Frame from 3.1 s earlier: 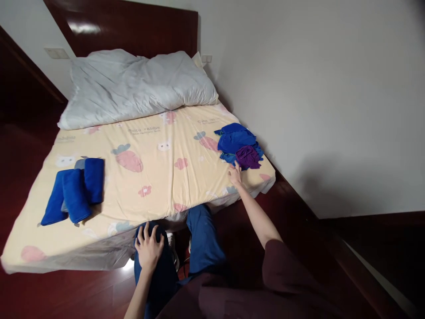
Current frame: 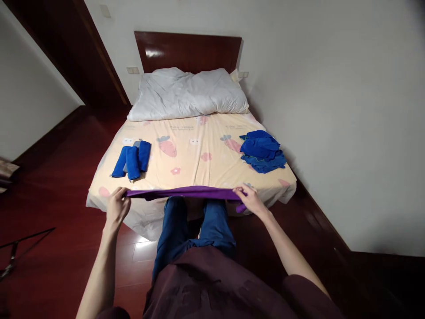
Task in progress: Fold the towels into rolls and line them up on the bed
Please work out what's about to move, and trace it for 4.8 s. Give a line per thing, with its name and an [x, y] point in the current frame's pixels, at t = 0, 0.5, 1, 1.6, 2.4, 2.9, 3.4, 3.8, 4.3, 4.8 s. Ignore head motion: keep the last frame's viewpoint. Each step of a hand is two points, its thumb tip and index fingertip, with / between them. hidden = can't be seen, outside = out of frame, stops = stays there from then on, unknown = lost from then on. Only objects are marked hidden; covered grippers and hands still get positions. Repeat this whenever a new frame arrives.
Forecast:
purple towel: [186, 193] [188, 222] [188, 224] [187, 181] [188, 215] [198, 164] [195, 150] [196, 163] [197, 167] [195, 164]
left hand: [127, 196]/[133, 194] [109, 252]/[113, 245] [121, 253]/[120, 253] [106, 172]/[107, 173] [101, 206]/[102, 207] [131, 142]/[130, 147] unknown
right hand: [234, 191]/[233, 192] [235, 250]/[233, 254] [251, 240]/[249, 242] [264, 167]/[263, 168] [283, 188]/[281, 187] [264, 140]/[265, 142] [252, 152]/[250, 151] [245, 175]/[243, 176] [251, 182]/[248, 181] [219, 169]/[219, 162]

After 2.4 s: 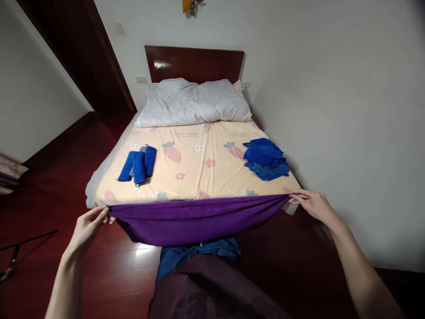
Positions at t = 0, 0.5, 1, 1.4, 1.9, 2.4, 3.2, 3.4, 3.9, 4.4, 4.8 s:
purple towel: [196, 220] [204, 171] [201, 157] [201, 171] [202, 174] stops
left hand: [112, 209]/[112, 210] [141, 148]/[140, 152] unknown
right hand: [290, 196]/[287, 194] [269, 148]/[270, 150] [256, 159]/[255, 158] [249, 182]/[247, 182] [256, 189]/[252, 188] [224, 175]/[223, 168] [235, 178]/[238, 172] [238, 178]/[241, 173] [194, 173]/[195, 165] [222, 164]/[223, 159] [228, 163]/[231, 158]

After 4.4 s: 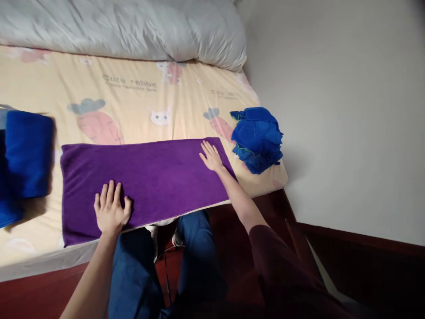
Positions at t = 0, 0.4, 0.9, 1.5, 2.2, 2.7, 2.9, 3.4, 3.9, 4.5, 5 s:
left hand: [129, 198]/[120, 182] [127, 199]/[120, 184] [125, 198]/[119, 183] [89, 157]/[74, 147] [86, 262]/[72, 245] [144, 311]/[138, 288] [148, 296]/[142, 274] [150, 295]/[142, 273] [143, 245]/[145, 240] [159, 148]/[162, 146] [163, 151]/[162, 144]
right hand: [200, 154]/[200, 144] [209, 151]/[212, 142] [176, 189]/[181, 176] [175, 188]/[180, 175] [200, 190]/[203, 179] [223, 223]/[220, 213] [199, 242]/[196, 231] [180, 229]/[181, 230] [174, 221]/[175, 222] [173, 218]/[170, 216] [172, 218]/[169, 214]

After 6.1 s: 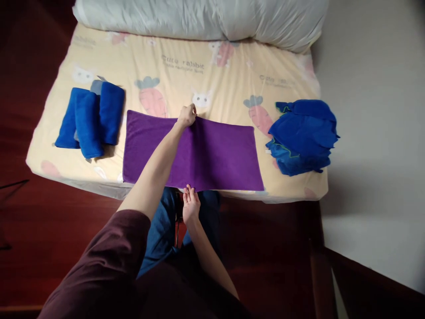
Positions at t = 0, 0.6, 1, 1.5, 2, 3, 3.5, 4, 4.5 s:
purple towel: [193, 153] [199, 161] [238, 146] [228, 138] [205, 249] [192, 127] [191, 149] [190, 156] [190, 153]
left hand: [195, 114]/[196, 111] [196, 78]/[197, 75] outside unknown
right hand: [192, 189]/[189, 187] [229, 203]/[221, 207] [372, 173]/[353, 159] unknown

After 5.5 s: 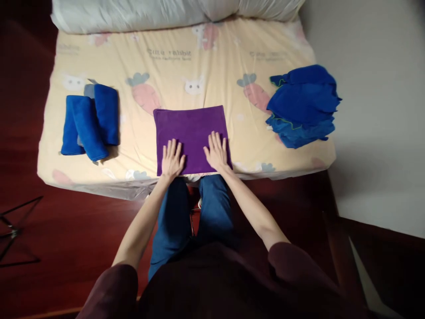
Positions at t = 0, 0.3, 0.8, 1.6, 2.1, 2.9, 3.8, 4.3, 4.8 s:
left hand: [184, 156]/[181, 143] [175, 173]/[166, 161] [168, 183]/[170, 173] [163, 176]/[169, 169] [159, 177]/[166, 170] [158, 181]/[164, 171] [158, 170]/[160, 169] [159, 169]/[158, 169] [160, 171]/[163, 166]
right hand: [206, 149]/[210, 136] [214, 163]/[219, 151] [228, 178]/[225, 168] [228, 171]/[222, 162] [233, 172]/[226, 163] [234, 174]/[225, 164] [234, 162]/[232, 161] stops

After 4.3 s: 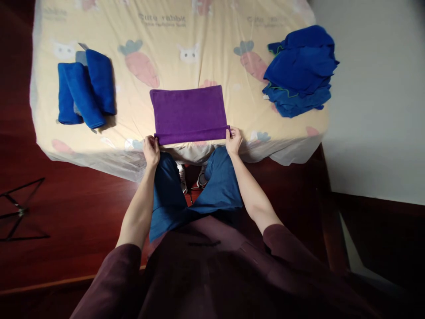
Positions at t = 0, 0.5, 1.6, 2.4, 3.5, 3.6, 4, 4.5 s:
left hand: [156, 138]/[155, 138] [157, 139]/[160, 136] [157, 142]/[157, 135] [166, 146]/[167, 131] [159, 151]/[166, 139] [159, 151]/[165, 139] [156, 148]/[160, 139] [155, 141]/[157, 139]
right hand: [228, 129]/[228, 129] [227, 129]/[229, 128] [230, 132]/[230, 128] [223, 138]/[221, 127] [228, 144]/[223, 137] [229, 144]/[223, 137] [231, 142]/[226, 134] [230, 136]/[228, 136]

